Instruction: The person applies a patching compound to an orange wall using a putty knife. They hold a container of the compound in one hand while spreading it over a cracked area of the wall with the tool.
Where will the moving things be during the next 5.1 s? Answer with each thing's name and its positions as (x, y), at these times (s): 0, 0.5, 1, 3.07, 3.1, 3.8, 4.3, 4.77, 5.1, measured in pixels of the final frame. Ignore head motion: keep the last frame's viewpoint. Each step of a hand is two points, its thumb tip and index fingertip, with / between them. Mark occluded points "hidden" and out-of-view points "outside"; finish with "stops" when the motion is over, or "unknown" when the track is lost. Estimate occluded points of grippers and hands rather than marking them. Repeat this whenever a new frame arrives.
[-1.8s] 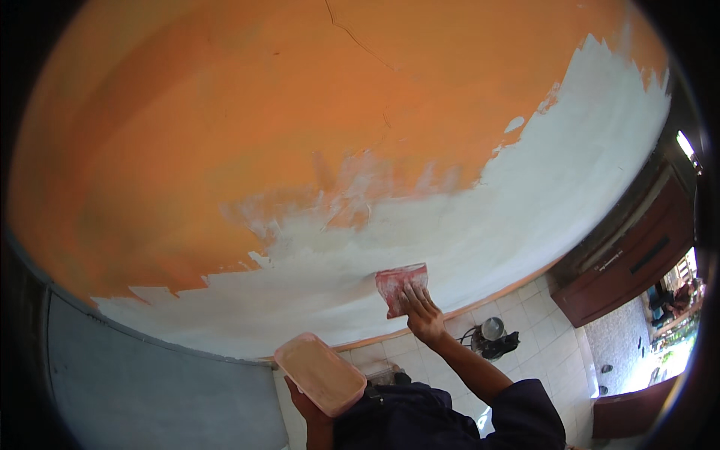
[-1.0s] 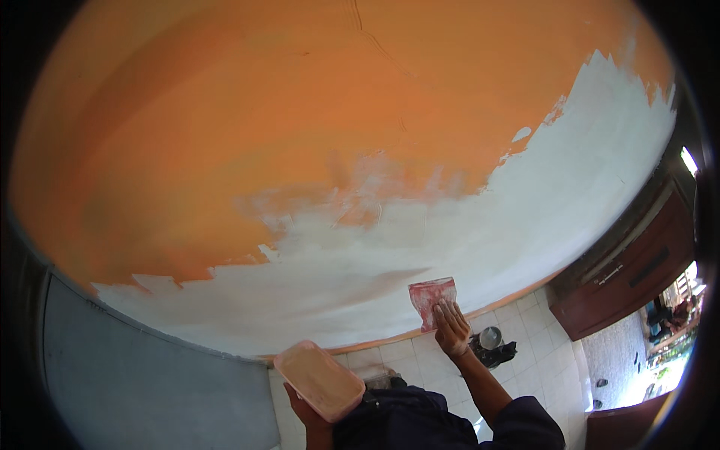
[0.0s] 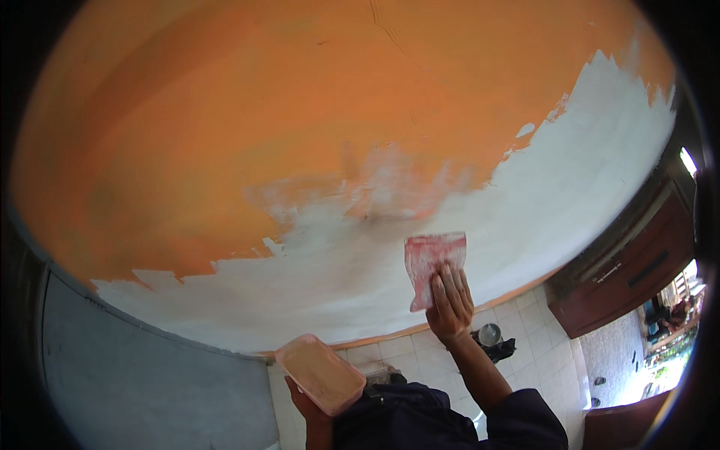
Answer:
red plastic putty knife: (435, 264) (397, 262) (456, 251) (375, 248) (375, 255) (436, 214) (409, 293) (357, 258) (391, 292)
right hand: (436, 284)/(432, 275) (403, 281)/(392, 267) (457, 269)/(458, 259) (377, 272)/(370, 253) (377, 276)/(370, 258) (439, 244)/(437, 229) (422, 315)/(414, 304) (369, 286)/(357, 270) (408, 309)/(397, 299)

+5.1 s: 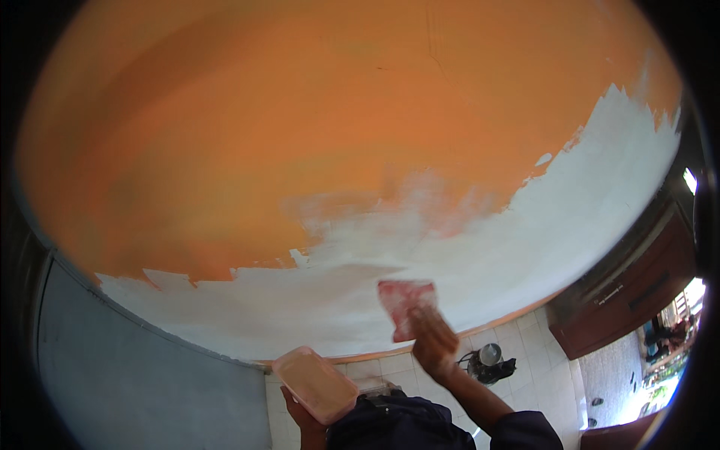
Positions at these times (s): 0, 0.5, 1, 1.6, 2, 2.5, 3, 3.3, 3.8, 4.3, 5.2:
red plastic putty knife: (407, 306) (408, 292) (442, 249) (425, 307) (491, 235) (475, 303) (456, 250) (450, 299) (458, 294) (470, 301) (469, 288)
pink tub of patching compound: (315, 385) (323, 378) (326, 376) (327, 375) (333, 379) (324, 383) (330, 383) (326, 384) (333, 381) stops
left hand: (282, 383)/(304, 366) (291, 374)/(313, 360) (292, 372)/(314, 356) (291, 375)/(314, 357) (299, 376)/(321, 360) (290, 385)/(311, 366) (295, 381)/(316, 364) (289, 385)/(310, 367) (297, 378)/(320, 361) (299, 375)/(324, 358) (302, 373)/(326, 358)
right hand: (422, 323)/(413, 313) (423, 310)/(414, 300) (447, 268)/(446, 259) (436, 324)/(430, 315) (492, 254)/(495, 244) (480, 316)/(480, 308) (461, 266)/(457, 260) (460, 313)/(455, 307) (470, 313)/(464, 301) (461, 333)/(482, 302) (468, 310)/(478, 294)

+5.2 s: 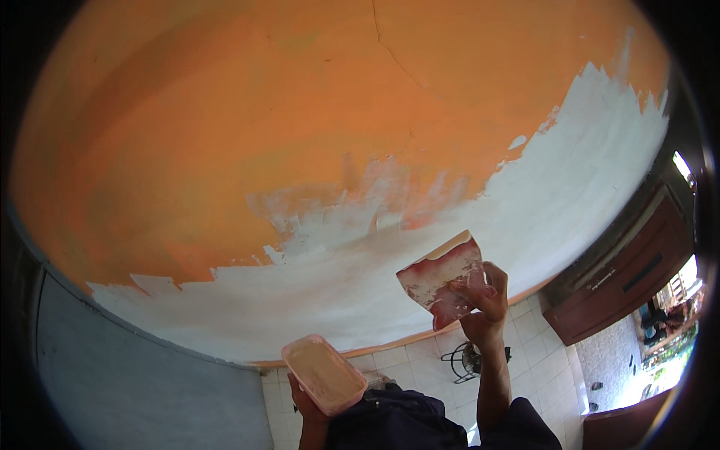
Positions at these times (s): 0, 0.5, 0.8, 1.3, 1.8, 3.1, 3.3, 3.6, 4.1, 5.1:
red plastic putty knife: (446, 278) (442, 284) (452, 254) (427, 244) (422, 254) (393, 247) (391, 250) (405, 299) (423, 251) (409, 285)
right hand: (446, 300)/(454, 283) (453, 290)/(455, 276) (441, 273)/(450, 264) (423, 258)/(417, 257) (416, 263)/(412, 263) (392, 262)/(390, 258) (386, 261)/(383, 260) (404, 310)/(402, 310) (416, 260)/(412, 260) (406, 293)/(403, 294)

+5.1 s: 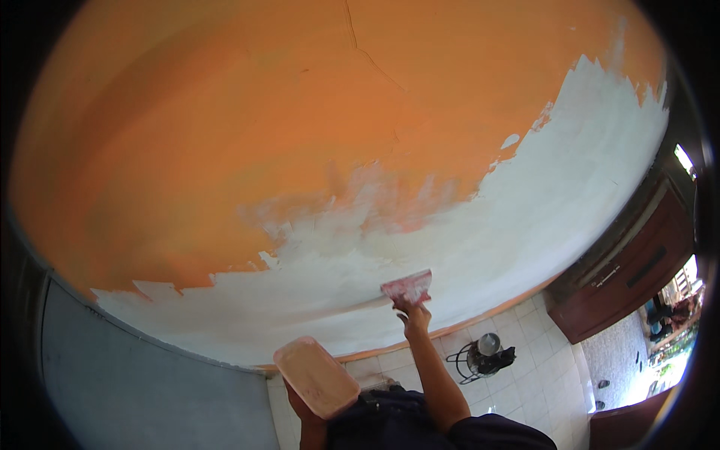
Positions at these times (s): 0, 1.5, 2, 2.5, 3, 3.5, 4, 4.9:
red plastic putty knife: (407, 288) (431, 273) (450, 245) (413, 282) (410, 259) (410, 307) (427, 241) (395, 251)
right hand: (404, 296)/(402, 297) (429, 280)/(426, 281) (447, 260)/(444, 257) (411, 291)/(410, 291) (407, 276)/(405, 272) (410, 314)/(408, 315) (426, 255)/(425, 254) (394, 266)/(394, 265)

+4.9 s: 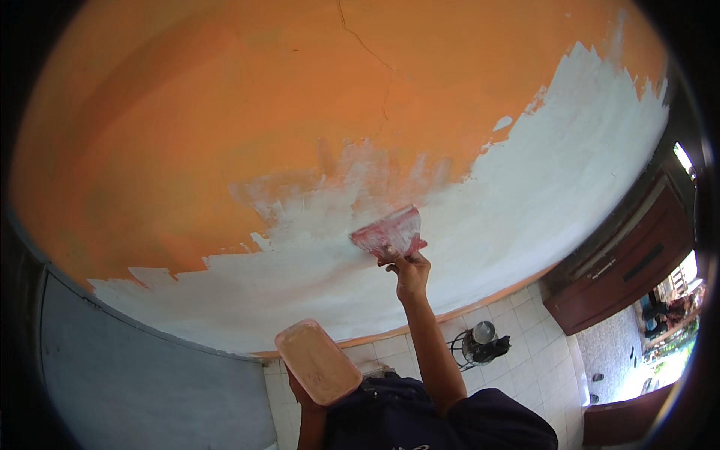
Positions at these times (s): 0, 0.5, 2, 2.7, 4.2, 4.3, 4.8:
red plastic putty knife: (389, 234) (433, 339) (517, 212) (432, 295) (370, 358) (375, 348) (391, 329)
pink tub of patching compound: (318, 361) (315, 368) (327, 351) (347, 347) (355, 353) stops
left hand: (287, 362)/(305, 346) (283, 366)/(299, 348) (297, 353)/(310, 336) (304, 340)/(328, 322) (308, 341)/(337, 323) (305, 345)/(337, 323) (310, 345)/(345, 327)
right hand: (388, 249)/(388, 248) (435, 353)/(432, 348) (523, 220)/(530, 216) (455, 305)/(447, 289) (406, 357)/(392, 351) (411, 351)/(399, 346) (409, 342)/(411, 327)

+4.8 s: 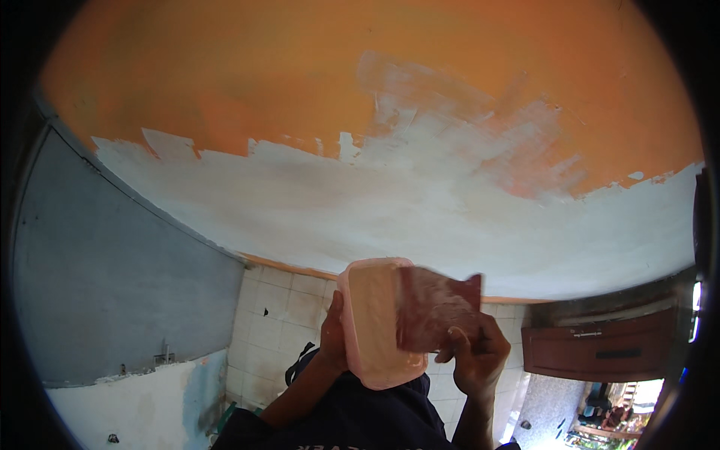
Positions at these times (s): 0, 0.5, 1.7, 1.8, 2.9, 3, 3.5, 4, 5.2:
red plastic putty knife: (436, 309) (401, 316) (375, 311) (376, 310) (373, 312) (373, 311) (368, 309) (370, 312) (442, 298)
pink tub of patching compound: (384, 322) (379, 325) (373, 323) (373, 324) (372, 324) (371, 324) (365, 323) (360, 324) (387, 312)
left hand: (335, 289)/(379, 282) (324, 295)/(371, 285) (311, 296)/(354, 281) (312, 295)/(356, 281) (313, 296)/(360, 283) (311, 295)/(358, 282) (304, 294)/(350, 278) (303, 295)/(348, 280) (351, 279)/(381, 271)
right hand: (451, 332)/(457, 316) (413, 335)/(426, 319) (387, 334)/(402, 307) (387, 332)/(402, 309) (388, 328)/(397, 313) (385, 327)/(394, 313) (382, 322)/(385, 316) (390, 325)/(392, 319) (455, 325)/(459, 295)

